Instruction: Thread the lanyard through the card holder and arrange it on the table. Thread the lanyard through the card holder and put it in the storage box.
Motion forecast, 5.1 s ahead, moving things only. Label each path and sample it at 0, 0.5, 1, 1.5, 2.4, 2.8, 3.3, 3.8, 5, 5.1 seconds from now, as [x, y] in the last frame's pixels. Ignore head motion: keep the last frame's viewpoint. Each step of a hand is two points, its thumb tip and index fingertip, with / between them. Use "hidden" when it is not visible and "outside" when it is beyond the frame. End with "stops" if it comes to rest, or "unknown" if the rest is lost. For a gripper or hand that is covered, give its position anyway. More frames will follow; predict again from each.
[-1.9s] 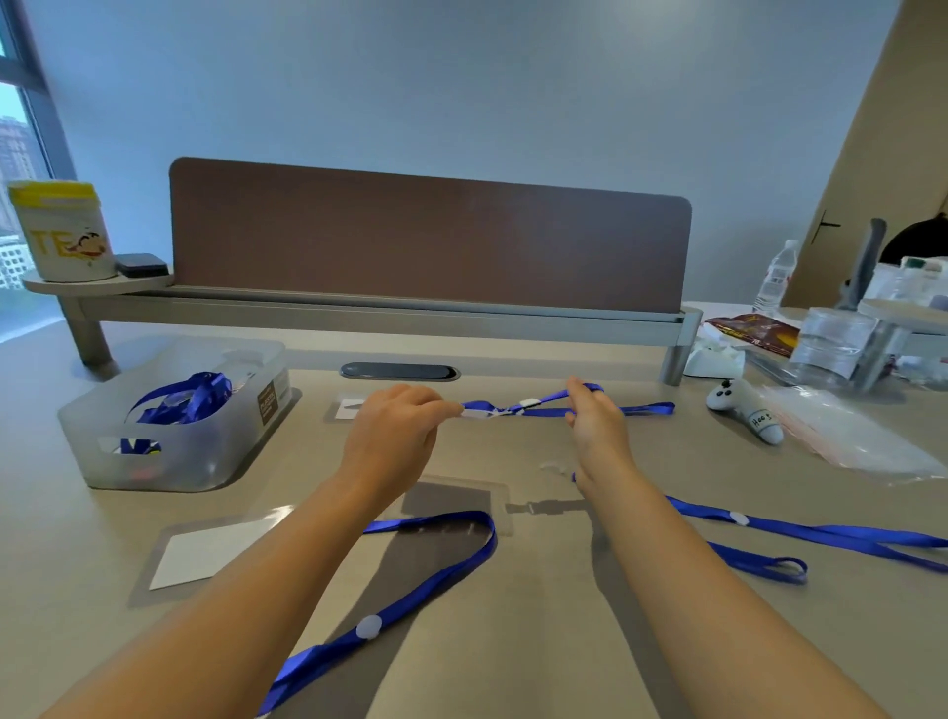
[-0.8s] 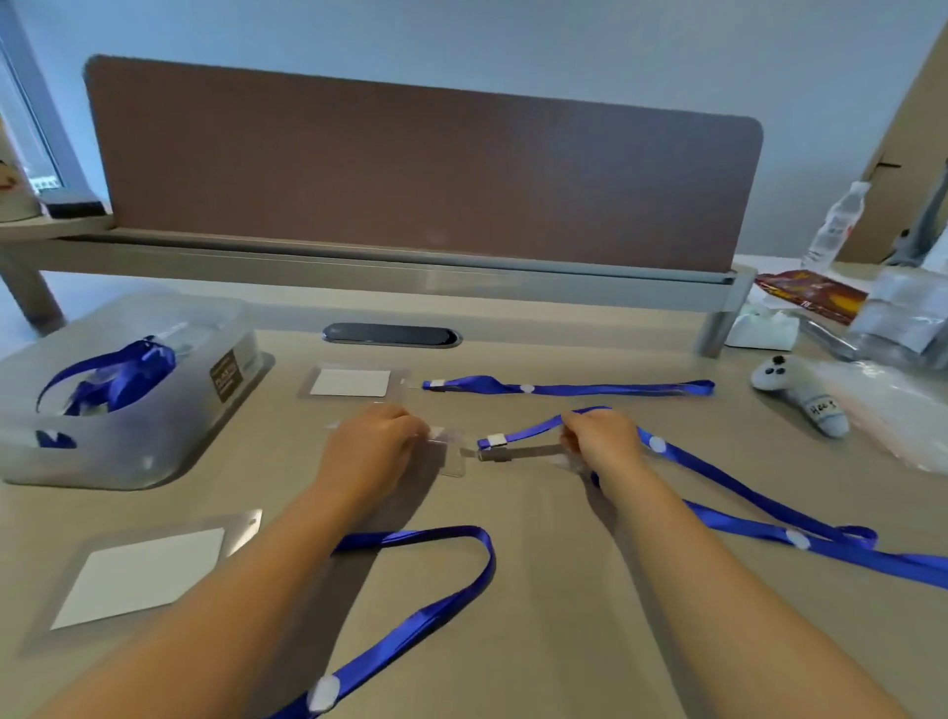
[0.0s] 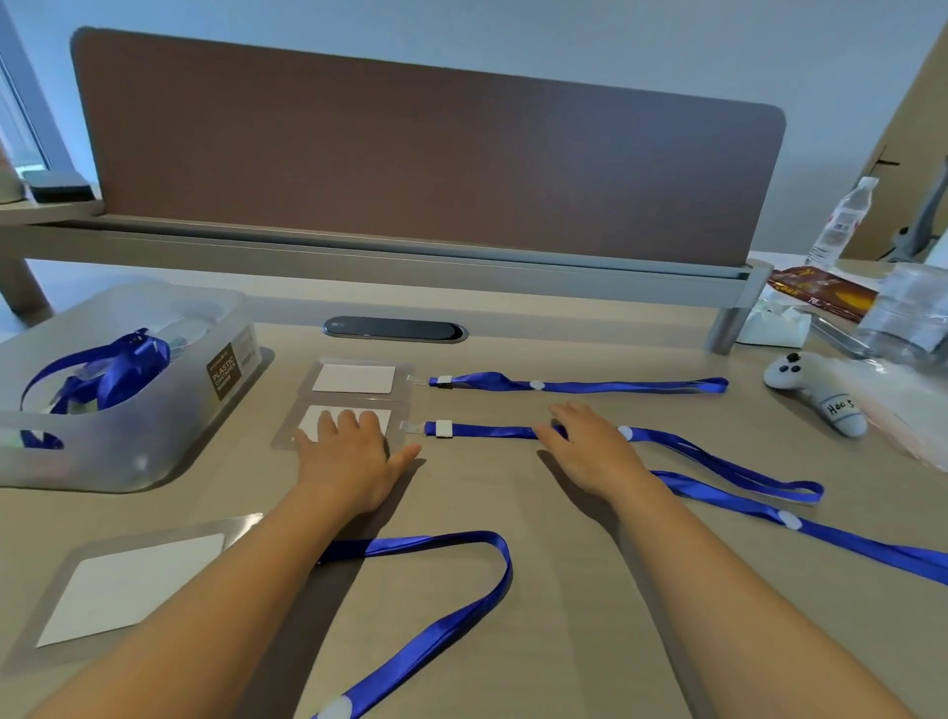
blue lanyard with white clasp: [630, 433] [595, 422] [593, 436] stops
clear card holder with white card: [344, 422] [319, 419] [293, 450] stops
clear card holder with white card: [130, 587] [130, 587] [130, 587] [146, 581] [179, 531] [223, 542] [232, 540] [208, 549] [224, 509] [228, 513]
blue lanyard with black buckle: [444, 630] [444, 630] [444, 630] [424, 637] [400, 659] outside outside outside outside outside
left hand: [417, 442]/[376, 428] [408, 446]/[382, 426] [315, 554]/[309, 462] [275, 600]/[275, 551] [219, 500]/[235, 465] [245, 487]/[233, 454] [270, 508]/[259, 467] [248, 483]/[247, 470] [234, 488]/[233, 474] [242, 497]/[241, 482]
right hand: [534, 423]/[543, 425] [546, 427]/[561, 457] [417, 489]/[436, 453] [391, 528]/[396, 519] [300, 506]/[295, 491] [284, 489]/[284, 487] [277, 489]/[266, 489] [260, 474]/[252, 479] [301, 491]/[304, 510] [300, 497]/[309, 506]

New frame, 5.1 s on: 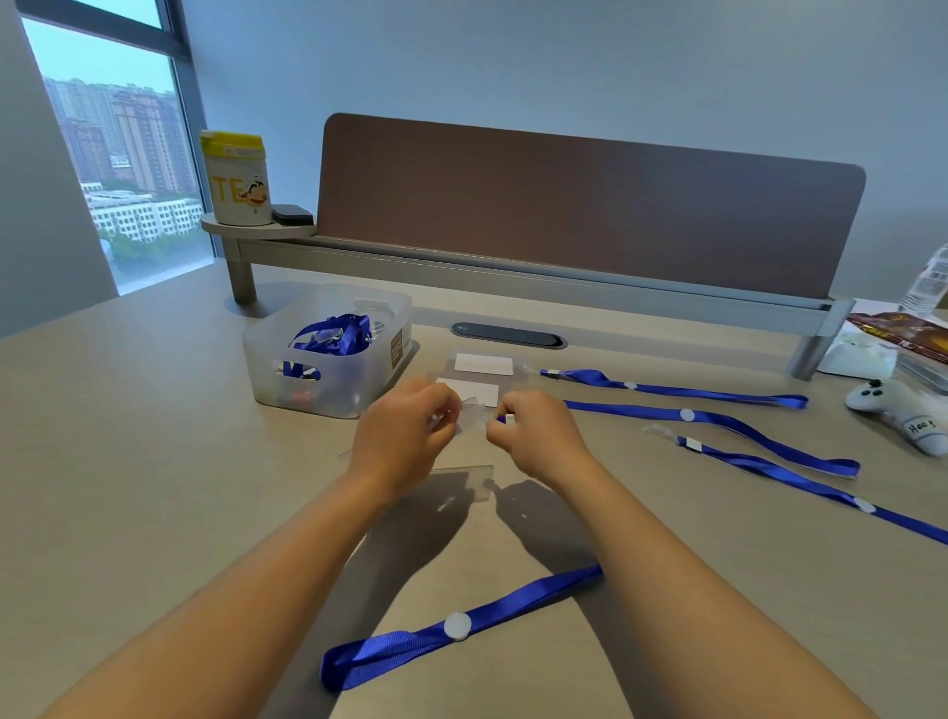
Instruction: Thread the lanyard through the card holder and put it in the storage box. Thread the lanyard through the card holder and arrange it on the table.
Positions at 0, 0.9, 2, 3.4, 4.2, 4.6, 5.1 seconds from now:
clear card holder with white card: [447, 417] [472, 388] [404, 402] [243, 280] [241, 286] [357, 327] [634, 431]
blue lanyard with black buckle: [504, 608] [555, 523] [483, 437] [352, 308] [336, 337] hidden hidden
left hand: [458, 407]/[455, 399] [480, 377]/[478, 366] [410, 383]/[412, 374] [234, 258]/[236, 255] [231, 273]/[234, 268] [365, 309]/[366, 303] [636, 414]/[639, 414]
right hand: [485, 418]/[487, 427] [558, 374]/[560, 371] [476, 436]/[478, 435] [355, 283]/[356, 286] [310, 295]/[324, 286] [447, 322]/[450, 321] [714, 481]/[720, 448]

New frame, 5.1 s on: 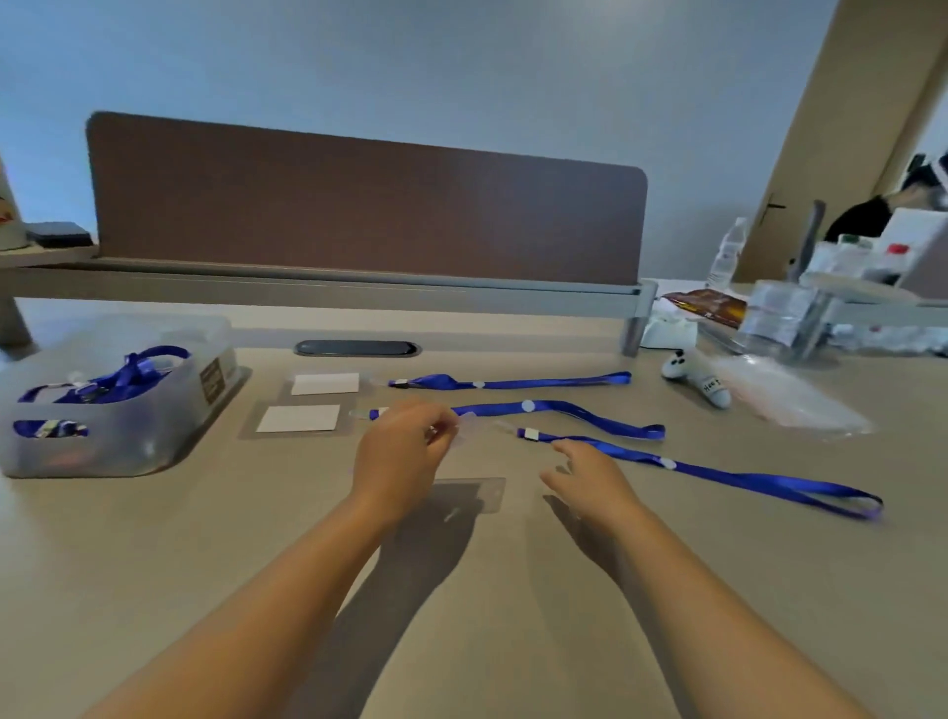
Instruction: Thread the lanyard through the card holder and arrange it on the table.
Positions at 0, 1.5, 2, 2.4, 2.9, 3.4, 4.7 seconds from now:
clear card holder with white card: [452, 436] [418, 429] [407, 438] [409, 439] [394, 441] [383, 453] [305, 482]
blue lanyard with black buckle: [689, 468] [626, 517] [618, 521] [616, 522] [610, 525] [594, 527] [581, 523]
left hand: [452, 419]/[456, 418] [411, 422]/[432, 395] [409, 416]/[418, 407] [397, 429]/[429, 396] [412, 414]/[416, 411] [397, 414]/[396, 415] [351, 518]/[352, 490]
right hand: [540, 468]/[548, 435] [454, 428]/[445, 448] [430, 415]/[424, 429] [427, 391]/[426, 430] [412, 426]/[399, 439] [397, 423]/[385, 432] [441, 494]/[441, 476]

